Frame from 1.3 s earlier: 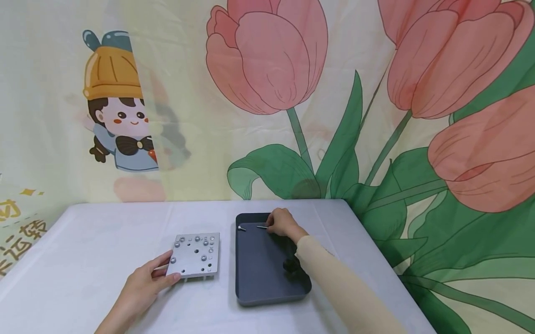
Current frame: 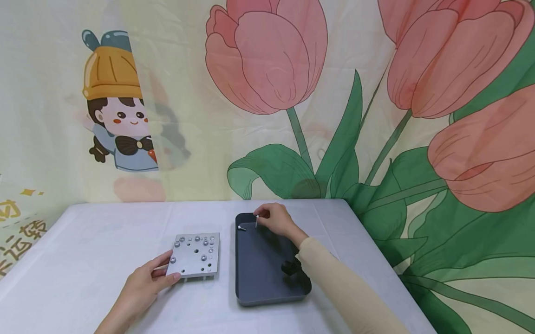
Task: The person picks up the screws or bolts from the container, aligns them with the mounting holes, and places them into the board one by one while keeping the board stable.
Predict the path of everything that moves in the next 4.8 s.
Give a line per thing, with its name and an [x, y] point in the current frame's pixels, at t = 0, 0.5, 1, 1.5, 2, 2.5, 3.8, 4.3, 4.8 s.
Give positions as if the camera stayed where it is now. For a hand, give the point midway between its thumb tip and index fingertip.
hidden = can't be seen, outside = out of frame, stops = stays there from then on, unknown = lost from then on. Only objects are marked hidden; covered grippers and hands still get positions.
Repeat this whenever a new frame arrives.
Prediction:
silver bolt: [257, 221] [247, 221] [235, 225] [223, 234] [212, 249] [209, 259] [209, 265] stops
right hand: [254, 218] [244, 218] [232, 223] [219, 234] [209, 248] [206, 258] [225, 233] [241, 222] [240, 228]

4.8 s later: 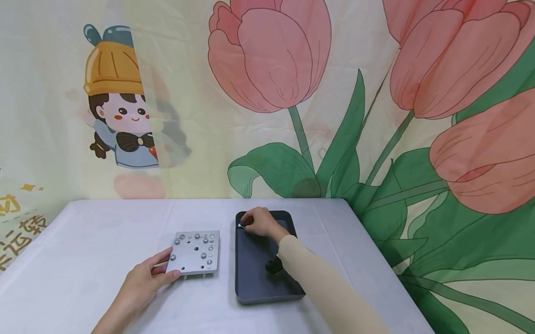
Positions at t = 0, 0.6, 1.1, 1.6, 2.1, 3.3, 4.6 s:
silver bolt: [241, 226] [240, 226] [241, 223] [237, 219] [225, 224] [200, 239] [196, 247]
right hand: [240, 226] [238, 228] [238, 223] [234, 221] [221, 227] [196, 243] [193, 250]

